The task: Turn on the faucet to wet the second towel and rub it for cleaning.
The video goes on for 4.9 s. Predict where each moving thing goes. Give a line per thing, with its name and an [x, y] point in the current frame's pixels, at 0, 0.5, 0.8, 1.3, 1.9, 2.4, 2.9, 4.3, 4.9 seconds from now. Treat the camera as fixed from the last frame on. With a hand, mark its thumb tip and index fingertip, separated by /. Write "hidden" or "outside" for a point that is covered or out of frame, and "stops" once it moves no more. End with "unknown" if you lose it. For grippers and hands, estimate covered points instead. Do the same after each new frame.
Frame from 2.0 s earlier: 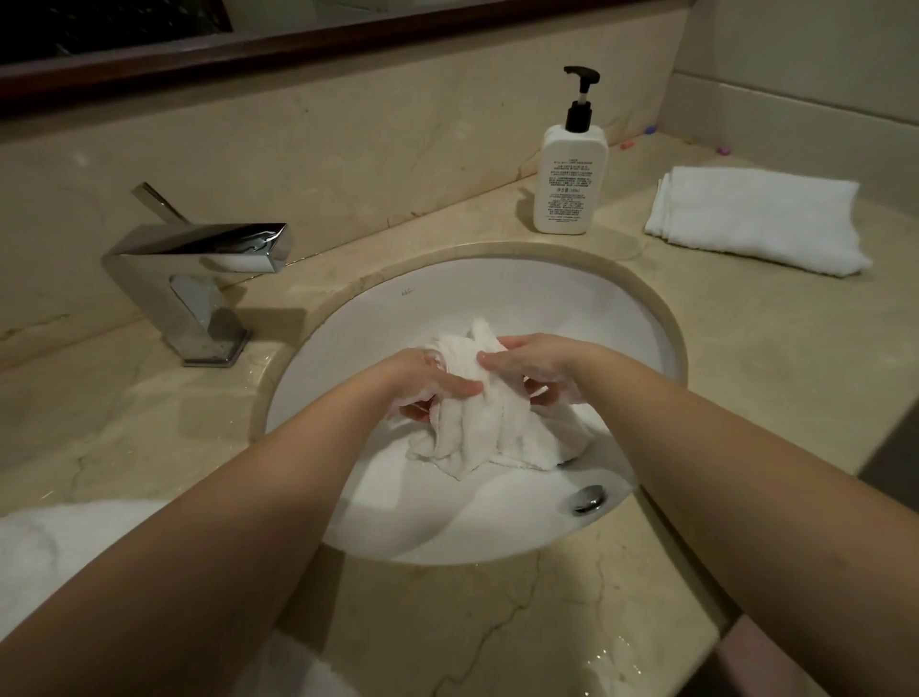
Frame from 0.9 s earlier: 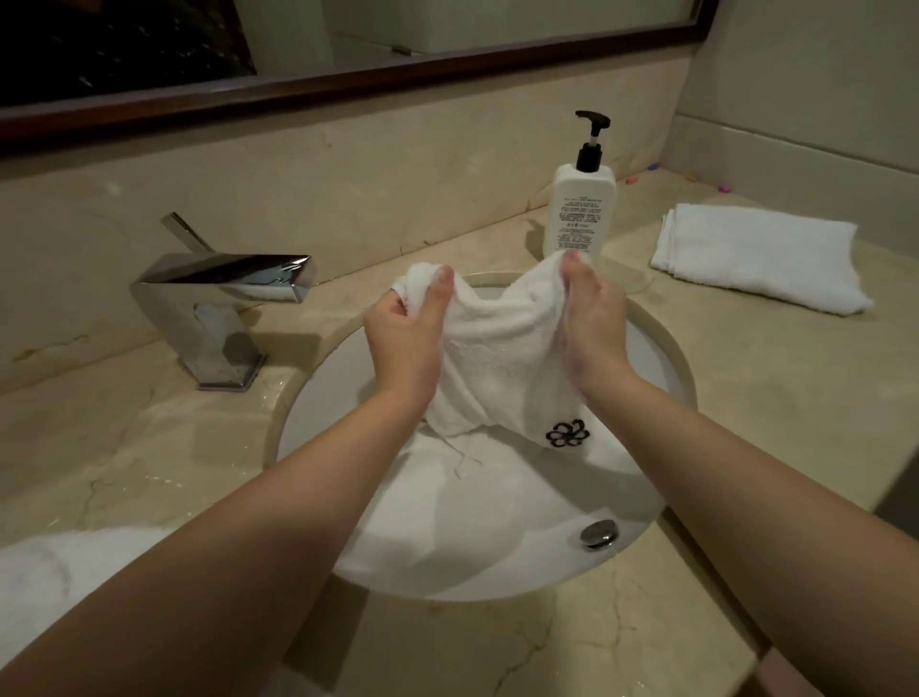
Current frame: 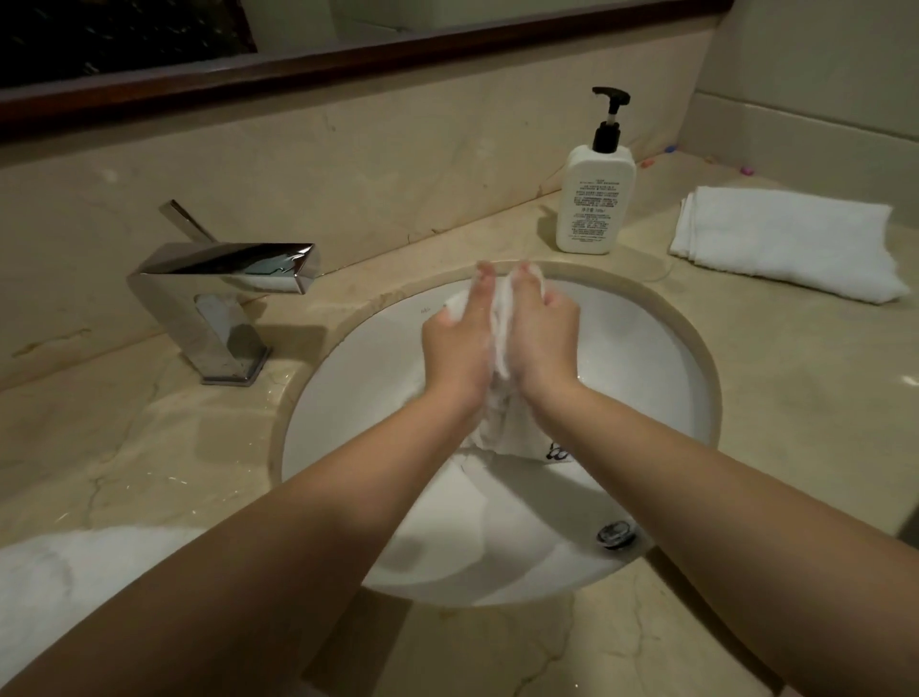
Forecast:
white towel with dark flower emblem: [503, 385] [489, 394] [475, 395] [490, 392] [492, 394] [472, 410] [488, 407] [505, 400] [502, 402]
left hand: [487, 263]/[500, 311] [455, 266]/[482, 322] [437, 264]/[473, 319] [451, 274]/[488, 324] [452, 281]/[495, 323] [432, 284]/[478, 323] [458, 293]/[509, 334] [449, 295]/[504, 326] unknown
right hand: [520, 262]/[515, 315] [482, 269]/[480, 328] [472, 278]/[487, 335] [483, 265]/[492, 324] [496, 272]/[495, 322] [464, 278]/[478, 342] [480, 278]/[500, 344] [494, 275]/[500, 338] unknown

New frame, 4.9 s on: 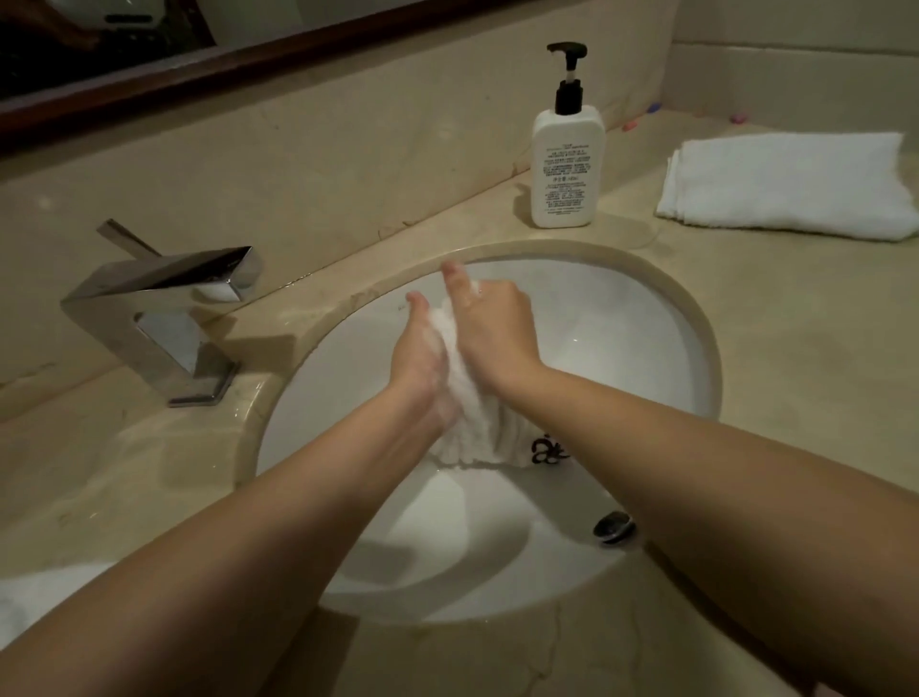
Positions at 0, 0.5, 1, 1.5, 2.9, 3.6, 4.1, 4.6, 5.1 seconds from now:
white towel with dark flower emblem: [482, 395] [479, 397] [473, 396] [479, 412] [450, 350] [455, 396] [444, 420] [466, 406] [478, 404]

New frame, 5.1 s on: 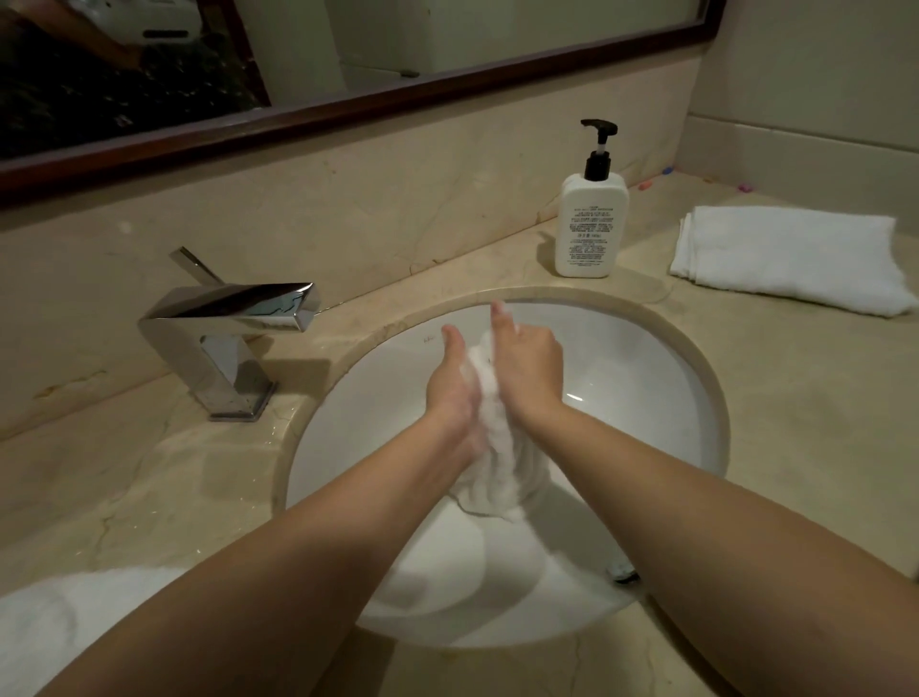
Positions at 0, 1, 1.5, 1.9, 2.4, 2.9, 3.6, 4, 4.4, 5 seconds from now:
white towel with dark flower emblem: [500, 438] [479, 467] [499, 436] [499, 440] [503, 445] [496, 396] [495, 383] [487, 387] [466, 402] [497, 415]
left hand: [445, 324]/[503, 356] [430, 336]/[480, 364] [461, 366]/[463, 376] [470, 403]/[445, 408] [495, 452]/[464, 446] [483, 356]/[472, 338] [430, 289]/[422, 341] [457, 283]/[470, 315] [429, 312]/[466, 338] [458, 316]/[496, 352]
right hand: [486, 304]/[494, 365] [466, 322]/[471, 384] [516, 332]/[513, 358] [511, 388]/[523, 370] [507, 441]/[545, 437] [505, 334]/[512, 333] [552, 293]/[557, 319] [512, 300]/[516, 313] [467, 306]/[476, 347] [497, 306]/[498, 345]

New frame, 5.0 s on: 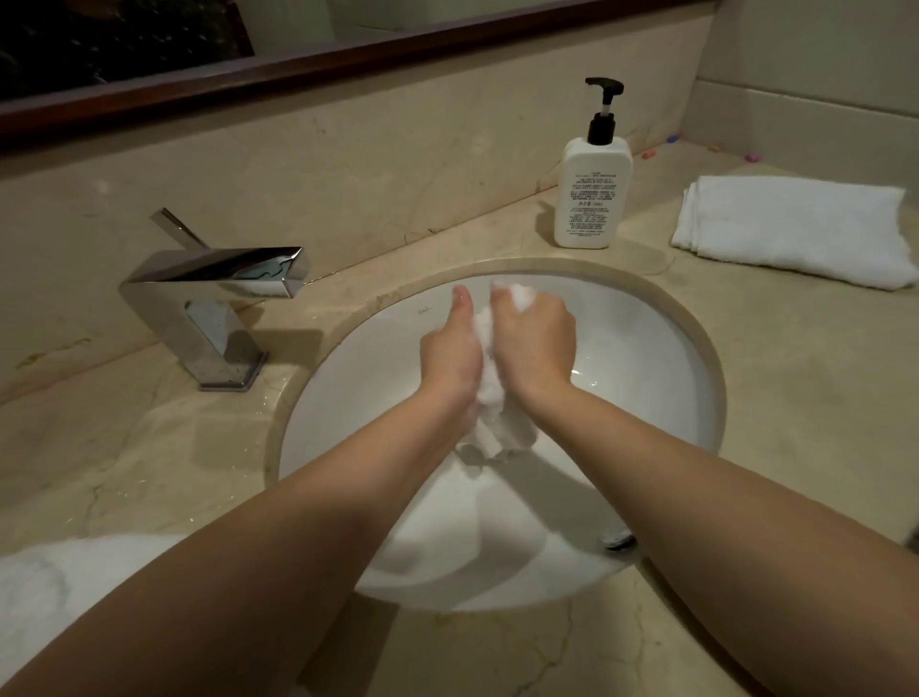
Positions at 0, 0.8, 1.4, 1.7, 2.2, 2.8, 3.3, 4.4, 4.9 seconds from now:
white towel with dark flower emblem: [492, 388] [494, 392] [504, 393] [509, 396] [482, 371] [475, 370] [488, 360] [479, 370] [476, 369]
left hand: [454, 286]/[492, 324] [454, 293]/[503, 328] [453, 297]/[500, 333] [457, 298]/[507, 332] [471, 327]/[466, 332] [481, 347]/[479, 308] [467, 268]/[455, 313] [451, 260]/[467, 309] [493, 308]/[474, 303]
right hand: [494, 276]/[495, 317] [483, 285]/[498, 338] [490, 276]/[496, 335] [500, 278]/[501, 333] [501, 307]/[493, 310] [488, 322]/[479, 291] [516, 276]/[499, 275] [498, 270]/[514, 322] [509, 262]/[482, 315]

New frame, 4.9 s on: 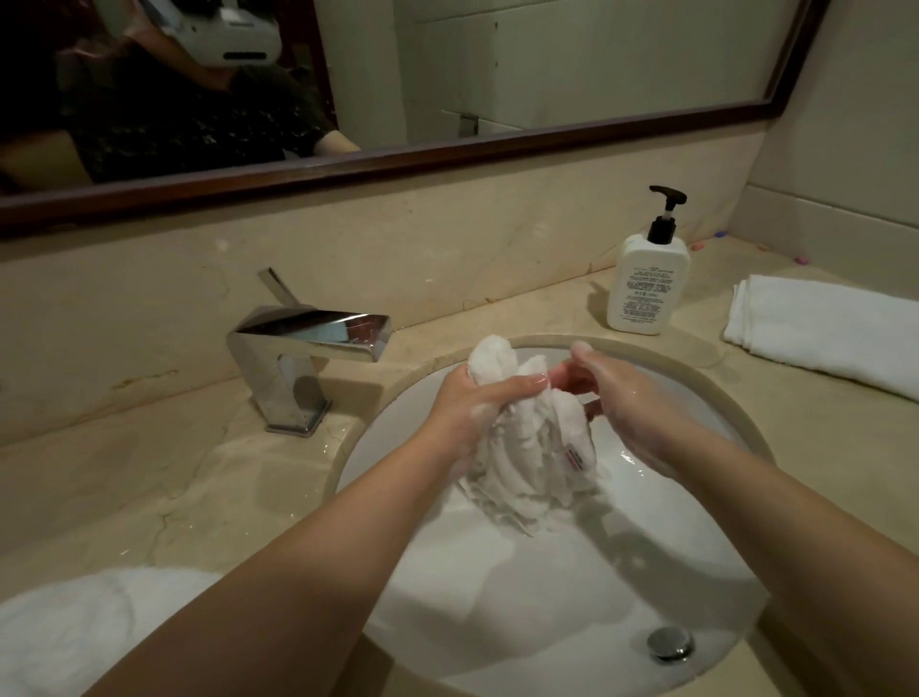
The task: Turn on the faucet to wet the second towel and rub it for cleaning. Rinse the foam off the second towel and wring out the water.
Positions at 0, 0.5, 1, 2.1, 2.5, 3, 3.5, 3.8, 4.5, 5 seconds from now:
white towel with dark flower emblem: [528, 443] [511, 443] [493, 436] [502, 434] [497, 443] [496, 451] [485, 453] [481, 454] [471, 467] [443, 472]
left hand: [553, 387]/[530, 377] [485, 373]/[487, 384] [455, 355]/[468, 369] [476, 360]/[487, 372] [445, 358]/[463, 377] [441, 349]/[451, 373] [463, 391]/[441, 393] [456, 402]/[399, 371] [442, 421]/[440, 424] [413, 389]/[422, 414]
right hand: [571, 344]/[540, 391] [402, 248]/[409, 283] [284, 270]/[333, 283] [302, 280]/[351, 286] [405, 310]/[436, 343] [487, 393]/[487, 409] [479, 382]/[486, 401] [471, 381]/[475, 397] [462, 403]/[461, 418] [409, 385]/[408, 413]

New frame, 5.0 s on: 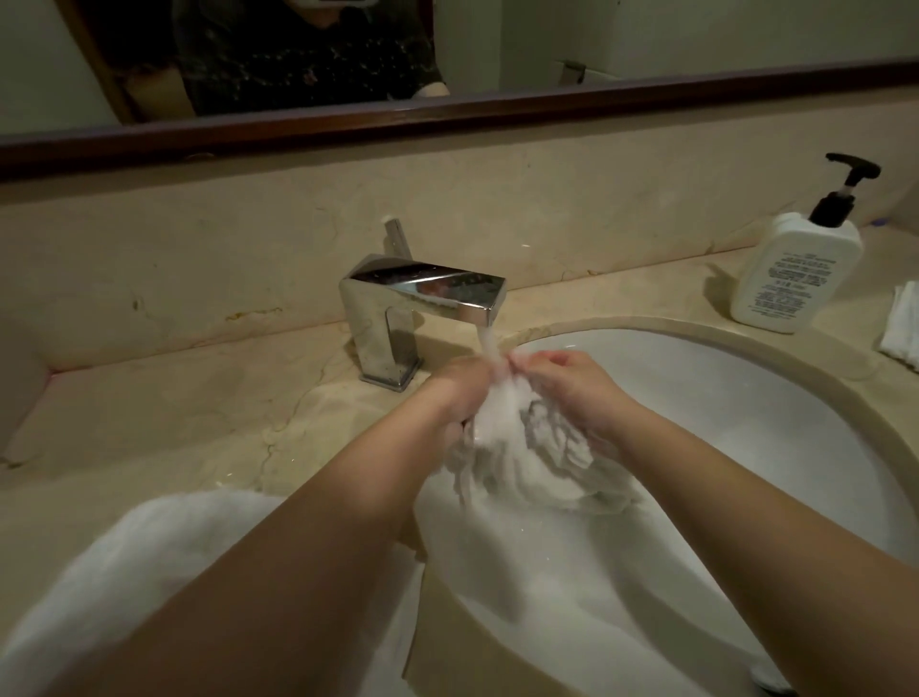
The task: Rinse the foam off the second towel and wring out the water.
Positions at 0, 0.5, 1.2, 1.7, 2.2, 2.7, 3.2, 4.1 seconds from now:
white towel with dark flower emblem: [531, 448] [541, 453] [549, 444] [540, 446] [542, 443] [551, 446] [564, 451] [543, 435]
left hand: [510, 358]/[514, 385] [540, 395]/[529, 392] [554, 373]/[544, 366] [521, 374]/[538, 357] [497, 362]/[496, 346] [529, 349]/[528, 369] [569, 359]/[560, 376] [534, 322]/[513, 353]
right hand: [509, 354]/[501, 382] [521, 379]/[510, 380] [552, 349]/[530, 358] [544, 352]/[531, 390] [552, 387]/[543, 403] [552, 355]/[568, 392] [552, 347]/[533, 372] [554, 395]/[560, 407]

